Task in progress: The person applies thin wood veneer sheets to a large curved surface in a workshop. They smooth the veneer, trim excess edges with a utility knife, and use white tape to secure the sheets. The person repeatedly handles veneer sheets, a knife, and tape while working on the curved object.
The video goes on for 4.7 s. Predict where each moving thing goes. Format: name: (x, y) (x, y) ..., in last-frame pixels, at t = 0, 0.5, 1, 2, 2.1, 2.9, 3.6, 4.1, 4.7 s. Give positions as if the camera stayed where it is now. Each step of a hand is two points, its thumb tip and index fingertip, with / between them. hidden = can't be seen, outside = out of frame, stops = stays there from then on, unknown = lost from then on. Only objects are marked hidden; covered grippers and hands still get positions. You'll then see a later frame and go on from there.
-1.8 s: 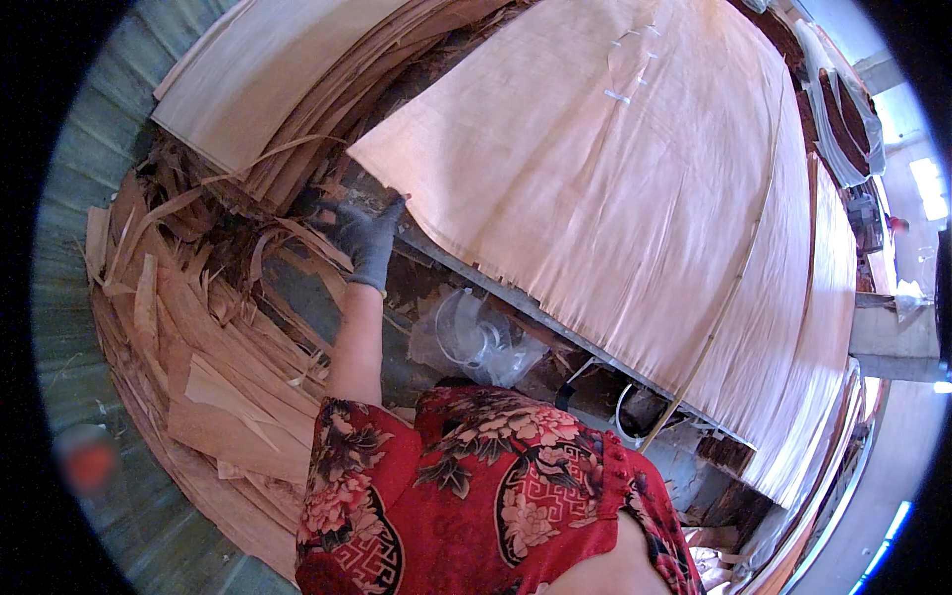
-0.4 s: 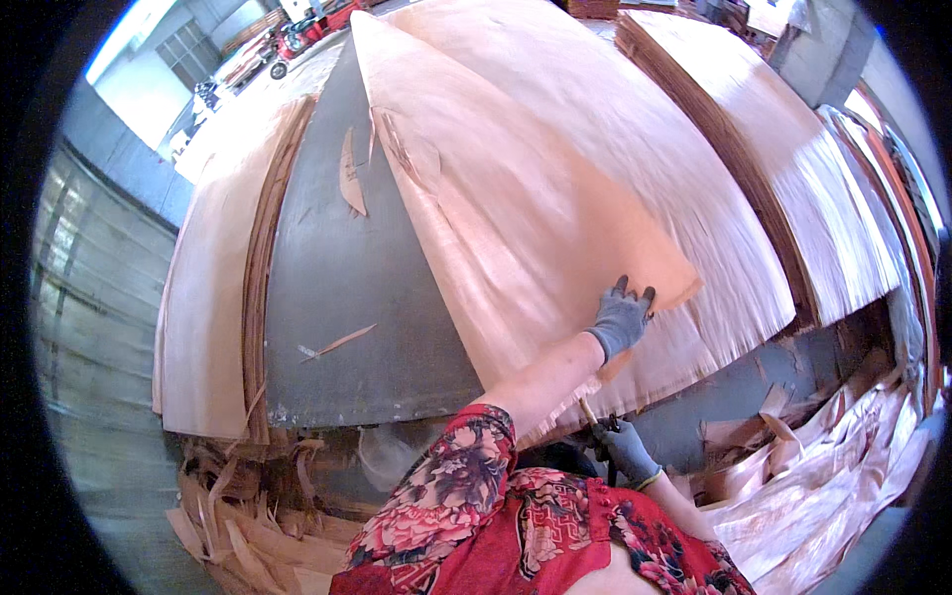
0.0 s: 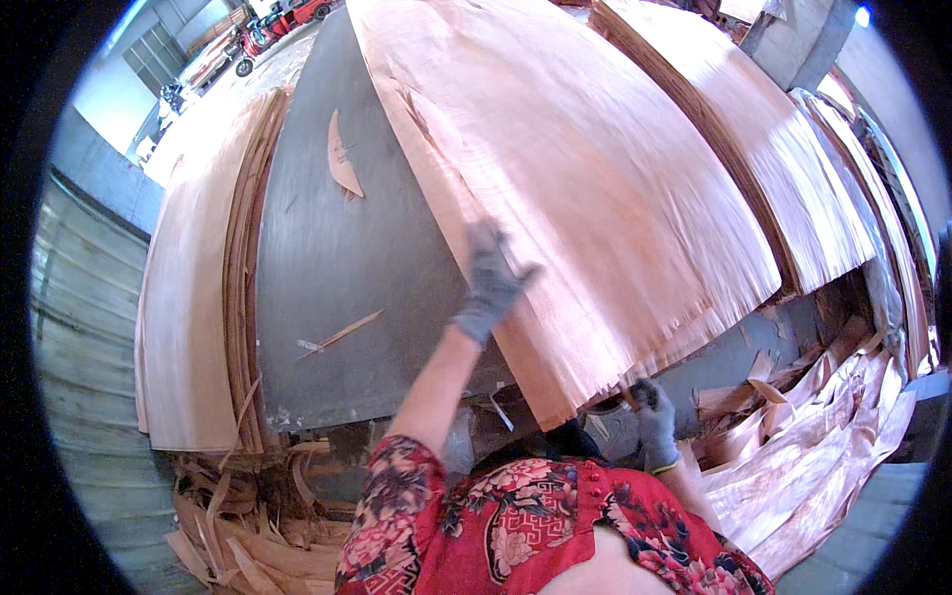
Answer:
large taped veneer sheet: (573, 193) (550, 186) stops
long thin bamboo stick: (628, 396) (587, 346) stops
narrow torn veneer strip: (424, 126) (424, 126) (403, 120) (406, 111) (404, 107) (378, 106) (399, 131) (402, 133) (394, 129)
left hand: (540, 276)/(497, 226) (381, 308)/(349, 297) (378, 314)/(347, 302) (376, 323)/(348, 308) (374, 322)/(345, 308) (368, 321)/(339, 306) stops
right hand: (645, 398)/(644, 380) (508, 206)/(511, 205) (426, 155)/(439, 155) (416, 140)/(422, 139) (415, 136)/(422, 139) (398, 139)/(407, 137) (421, 157)/(429, 159) (426, 161)/(432, 164) (405, 166)/(414, 168)

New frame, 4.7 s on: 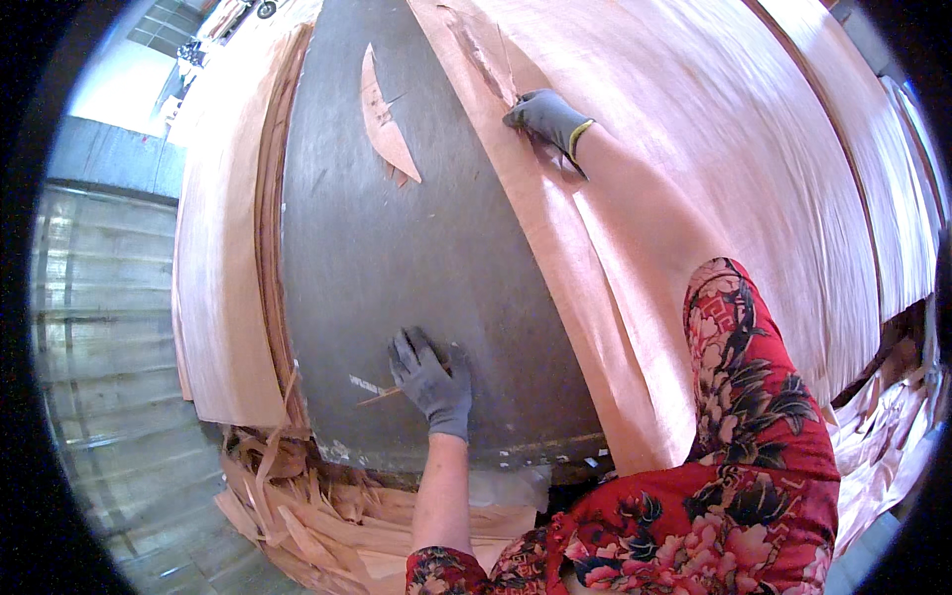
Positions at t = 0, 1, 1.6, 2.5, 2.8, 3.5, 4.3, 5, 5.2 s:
large taped veneer sheet: (684, 164) (684, 164) (684, 164) (684, 164) (684, 164) (684, 164) (692, 137) (890, 202) (915, 199)
long thin bamboo stick: hidden hidden hidden (741, 442) (722, 424) (687, 433) (716, 382) hidden hidden
black utility knife: (573, 164) hidden hidden hidden hidden hidden (699, 440) (830, 410) (871, 385)
leaf-shaped veneer scrap: (384, 122) (384, 122) (368, 104) (284, 240) stops
narrow torn veneer strip: (488, 67) (400, 177) (355, 125) hidden hidden hidden hidden hidden hidden
left hand: (453, 346)/(411, 330) (451, 323)/(410, 301) (437, 356)/(407, 329) (425, 346)/(393, 323) (451, 372)/(420, 345) (444, 365)/(404, 337) (437, 380)/(398, 349) (520, 436)/(496, 430) (618, 403)/(599, 393)
right hand: (501, 119)/(511, 119) (459, 236)/(468, 238) (375, 158)/(382, 151) (795, 408)/(799, 391) (706, 436)/(711, 419) (694, 448)/(695, 442) (704, 364)/(716, 333) (850, 346)/(838, 347) (886, 320)/(881, 319)

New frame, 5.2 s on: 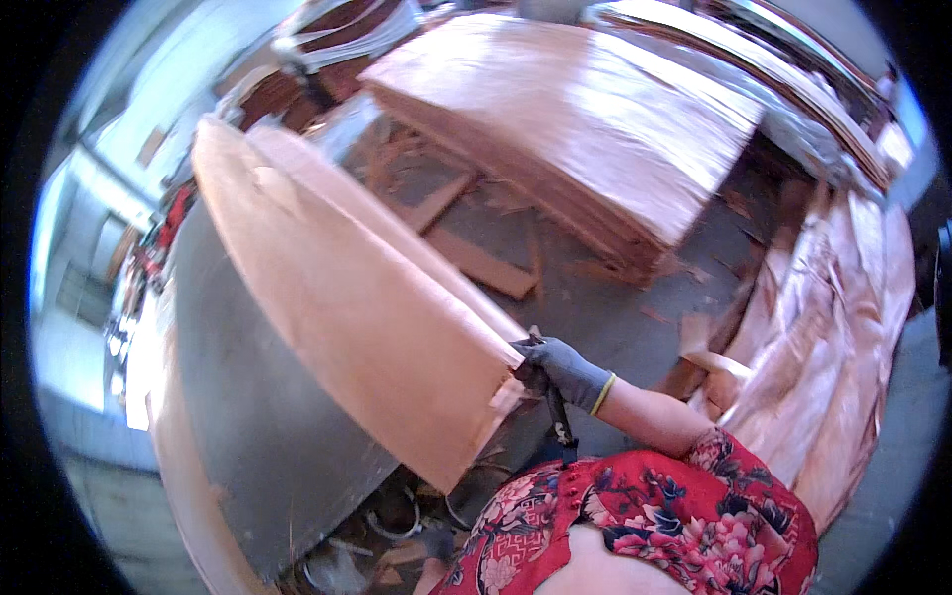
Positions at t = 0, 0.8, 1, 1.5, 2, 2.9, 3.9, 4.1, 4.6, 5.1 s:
large taped veneer sheet: (357, 290) (535, 136) (550, 127) (593, 100) (606, 85) (604, 95) (620, 156) (624, 168) (635, 169) (612, 120)
black utility knife: (558, 412) (753, 194) (757, 162) (762, 132) (755, 115) hidden (776, 134) (775, 134) (775, 135) hidden
left hand: (437, 517)/(433, 515) (519, 349)/(513, 332) (520, 321)/(513, 330) (587, 240)/(581, 250) (639, 182)/(630, 193) (673, 192)/(669, 203) (685, 216)/(683, 230) (686, 211)/(684, 223) (683, 228)/(683, 236) (688, 215)/(691, 232)
right hand: (519, 348)/(509, 355) (724, 153)/(727, 160) (734, 133)/(735, 136) (742, 108)/(744, 113) (738, 95)/(742, 98) (757, 113)/(754, 111) (757, 115)/(755, 114) (756, 115)/(754, 115) (757, 115)/(755, 115) (783, 133)/(781, 132)

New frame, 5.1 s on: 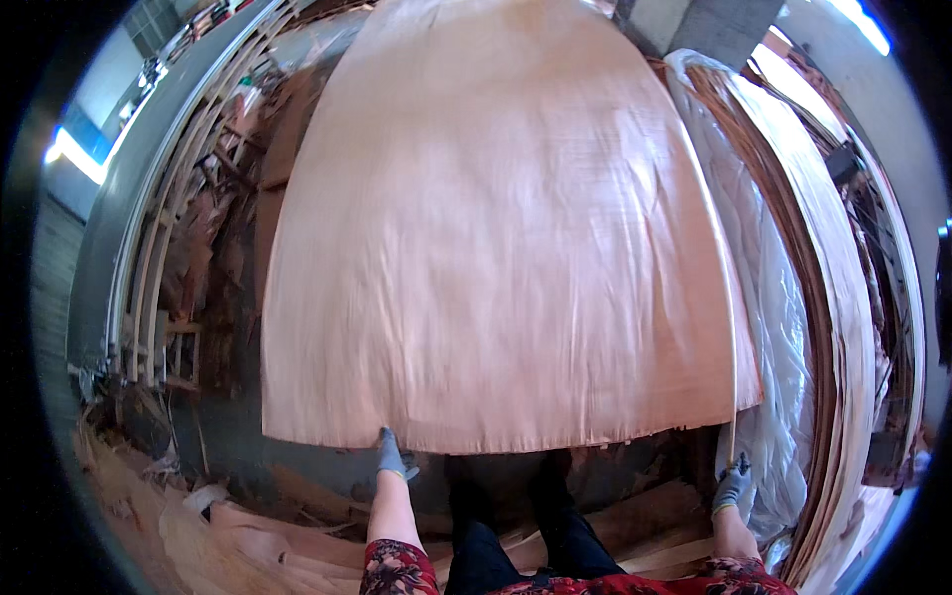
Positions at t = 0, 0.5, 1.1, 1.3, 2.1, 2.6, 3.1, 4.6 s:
large taped veneer sheet: (498, 208) (508, 204) (477, 184) (477, 184) (477, 184) (477, 184) (477, 184) hidden
long thin bamboo stick: (733, 350) (795, 313) (583, 253) (518, 217) (126, 189) (70, 281) (56, 293) (60, 272)
black utility knife: hidden hidden (604, 466) (544, 440) (189, 342) (105, 348) (84, 362) (80, 321)
left hand: (387, 424)/(399, 435) (382, 427)/(393, 439) (305, 541)/(310, 547) outside (178, 525)/(183, 524) (227, 552)/(230, 553) (127, 502)/(130, 503) (102, 455)/(105, 457)
right hand: (738, 460)/(742, 452) (826, 538)/(834, 525) (623, 407)/(615, 411) (560, 370)/(550, 374) (166, 285)/(173, 289) (91, 316)/(94, 320) (75, 337)/(77, 338) (76, 309)/(77, 311)

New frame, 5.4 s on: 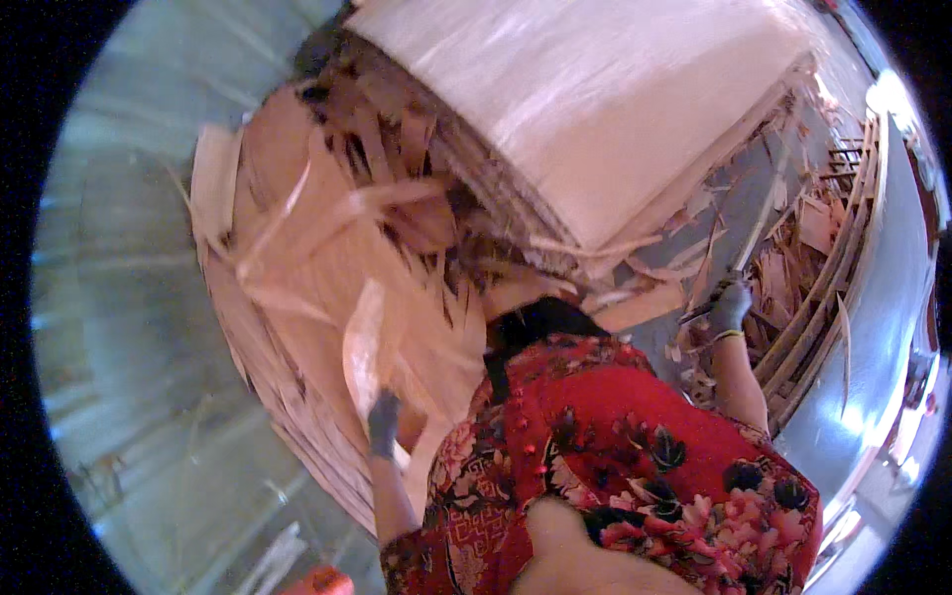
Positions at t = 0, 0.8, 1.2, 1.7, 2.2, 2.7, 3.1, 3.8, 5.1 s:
long thin bamboo stick: (771, 201) (596, 95) (569, 72) (571, 64) (577, 70) (613, 90) (604, 95) (640, 71) (468, 83)
black utility knife: (699, 312) (571, 237) hidden hidden hidden hidden (593, 183) hidden (541, 59)
bunch of layered veneer sheets: (588, 97) (588, 97) (588, 97) (569, 104) (569, 93) (544, 73) (534, 83) (578, 49) (535, 1)
left hand: (393, 399)/(393, 386) (533, 172)/(543, 184) (480, 165)/(478, 177) (469, 178)/(466, 187) (490, 186)/(485, 187) (581, 145)/(562, 152) (570, 141)/(575, 157) (567, 179)/(557, 188) (493, 46)/(500, 94)
right hand: (734, 272)/(726, 268) (566, 191)/(558, 193) (598, 249)/(600, 256) (608, 233)/(610, 242) (609, 208)/(608, 215) (589, 147)/(585, 152) (592, 152)/(587, 160) (612, 148)/(614, 161) (555, 15)/(562, 19)

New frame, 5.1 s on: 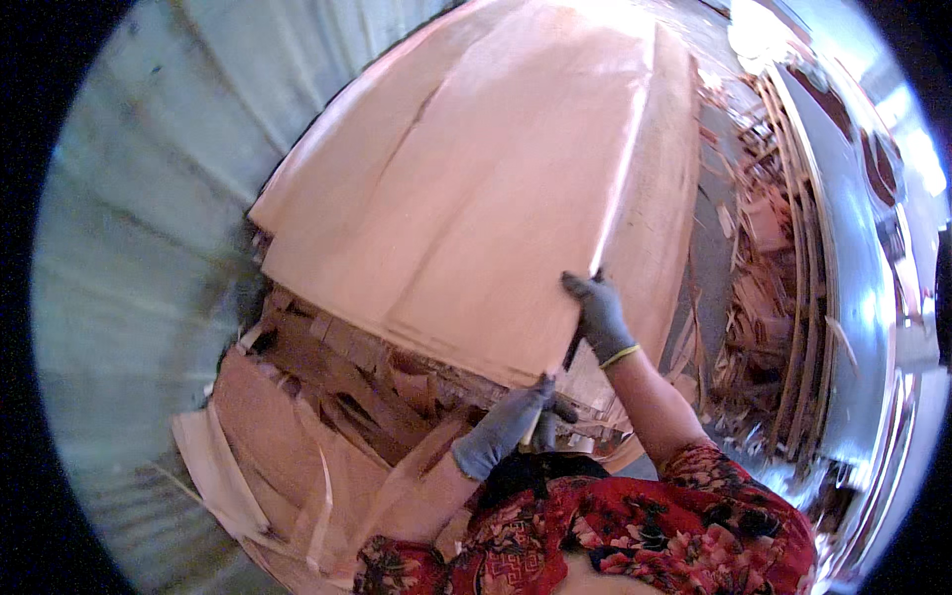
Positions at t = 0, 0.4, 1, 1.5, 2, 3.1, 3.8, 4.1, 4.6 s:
long thin bamboo stick: (531, 424) (758, 450) (800, 460) (857, 489) hidden (841, 478) (844, 450) (847, 445) (852, 434)
black utility knife: (574, 342) hidden hidden hidden hidden hidden hidden (825, 454) (840, 471)
bunch of layered veneer sheets: (476, 186) (527, 215) (708, 312) (835, 388) (875, 413) (853, 350) (864, 352) (856, 349) (871, 354)
left hand: (544, 380)/(565, 420) (345, 371)/(377, 342) (568, 462)/(565, 454) (743, 486)/(740, 477) (817, 479)/(819, 474) (787, 426)/(782, 417) (824, 415)/(828, 394) stops
right hand: (566, 273)/(567, 265) (748, 298)/(741, 289) (816, 368)/(816, 359) (887, 415)/(887, 412) (898, 458)/(900, 453) (857, 421)/(857, 416) (854, 415)/(850, 417) (838, 440)/(838, 437) (845, 452)/(841, 450)

